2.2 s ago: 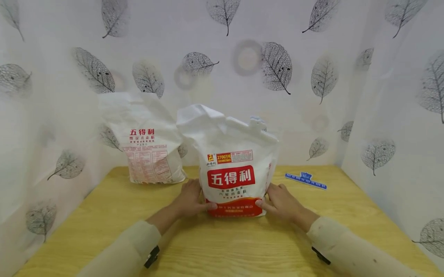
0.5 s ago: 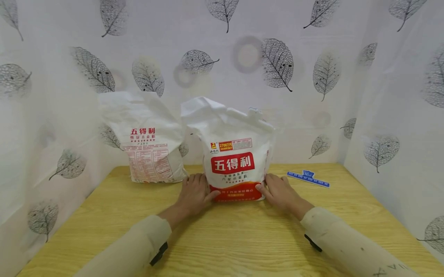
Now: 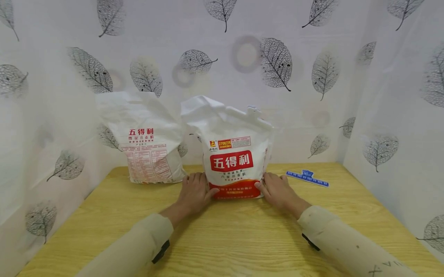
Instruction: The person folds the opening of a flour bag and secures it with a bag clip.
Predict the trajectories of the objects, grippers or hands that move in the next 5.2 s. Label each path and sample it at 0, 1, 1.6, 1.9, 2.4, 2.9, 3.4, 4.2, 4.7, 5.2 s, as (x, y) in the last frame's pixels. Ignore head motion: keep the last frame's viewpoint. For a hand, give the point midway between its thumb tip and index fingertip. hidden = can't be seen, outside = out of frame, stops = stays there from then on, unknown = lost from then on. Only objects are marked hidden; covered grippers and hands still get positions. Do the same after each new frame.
white flour bag with red logo panel and red base: (231, 151) (231, 146) (231, 145) (231, 144) (230, 141) (230, 139) stops
left hand: (212, 182) (213, 177) (213, 176) (213, 176) (213, 173) (213, 171) (213, 171) (214, 172) (206, 177) (196, 180)
right hand: (257, 179) (258, 174) (257, 174) (257, 171) (256, 170) (256, 169) (256, 169) (256, 171) (247, 179) (237, 178)

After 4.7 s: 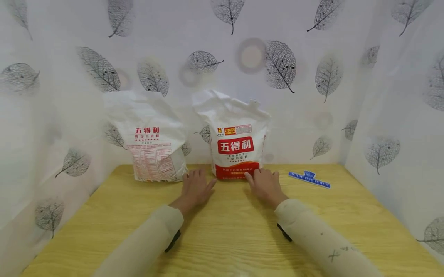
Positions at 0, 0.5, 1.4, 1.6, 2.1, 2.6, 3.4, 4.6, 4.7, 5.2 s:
left hand: (209, 176) (199, 179) (184, 182) (182, 181) (177, 183) (170, 182) (157, 182) (139, 178) (140, 178) (144, 175)
right hand: (250, 178) (240, 178) (225, 181) (221, 181) (216, 181) (210, 179) (203, 183) (189, 182) (188, 183) (185, 180)

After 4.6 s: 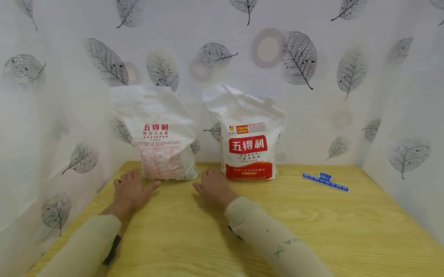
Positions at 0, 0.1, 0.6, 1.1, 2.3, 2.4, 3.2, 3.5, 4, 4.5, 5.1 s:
white flour bag with small red print: (158, 135) (158, 135) (158, 135) (158, 135) (157, 136) (157, 137) (159, 141) (159, 142) (159, 143) stops
left hand: (147, 176) (148, 176) (152, 174) (153, 172) (155, 173) (155, 175) (156, 181) (156, 182) (156, 184) stops
right hand: (198, 182) (197, 183) (194, 180) (193, 180) (189, 179) (188, 180) (191, 187) (192, 189) (194, 191) (194, 190) (196, 193)

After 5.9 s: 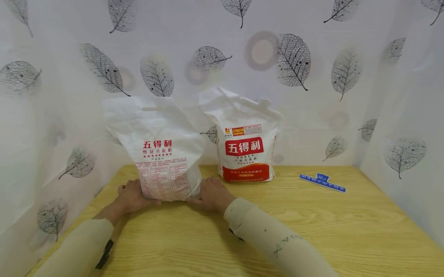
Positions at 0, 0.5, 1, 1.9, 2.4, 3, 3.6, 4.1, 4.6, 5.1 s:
white flour bag with small red print: (160, 152) (161, 152) (163, 152) (166, 152) (168, 152) (170, 153) (175, 154) (179, 154) stops
left hand: (156, 190) (158, 192) (159, 192) (161, 193) (162, 192) (164, 192) (168, 194) (172, 195) stops
right hand: (196, 198) (198, 198) (200, 198) (203, 197) (203, 198) (204, 198) (208, 200) (212, 200) stops

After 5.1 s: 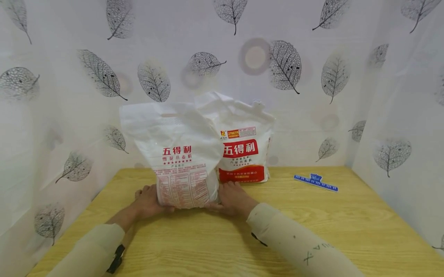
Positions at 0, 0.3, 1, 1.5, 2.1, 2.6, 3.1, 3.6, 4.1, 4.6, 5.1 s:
white flour bag with small red print: (178, 157) (179, 157) (181, 157) (185, 158) (191, 158) (196, 158) (199, 158) (204, 157) (206, 157) (208, 158) (210, 158)
left hand: (171, 198) (171, 197) (174, 200) (177, 201) (183, 201) (186, 201) (190, 201) stops
right hand: (210, 201) (211, 201) (211, 198) (214, 199) (218, 197) (222, 195) (225, 194) (229, 193) (231, 194) stops

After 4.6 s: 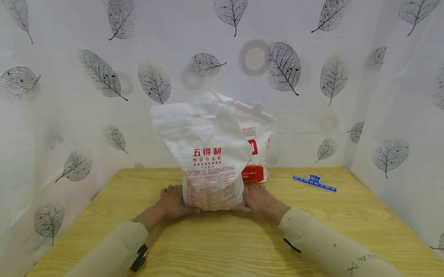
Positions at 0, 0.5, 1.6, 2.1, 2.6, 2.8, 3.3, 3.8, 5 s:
white flour bag with small red print: (207, 158) (210, 158) (220, 160) (227, 160) (233, 160) (236, 160) stops
right hand: (232, 194) (234, 195) (245, 204) (253, 204) (258, 203) (262, 204) (272, 196) (281, 166) (274, 149)

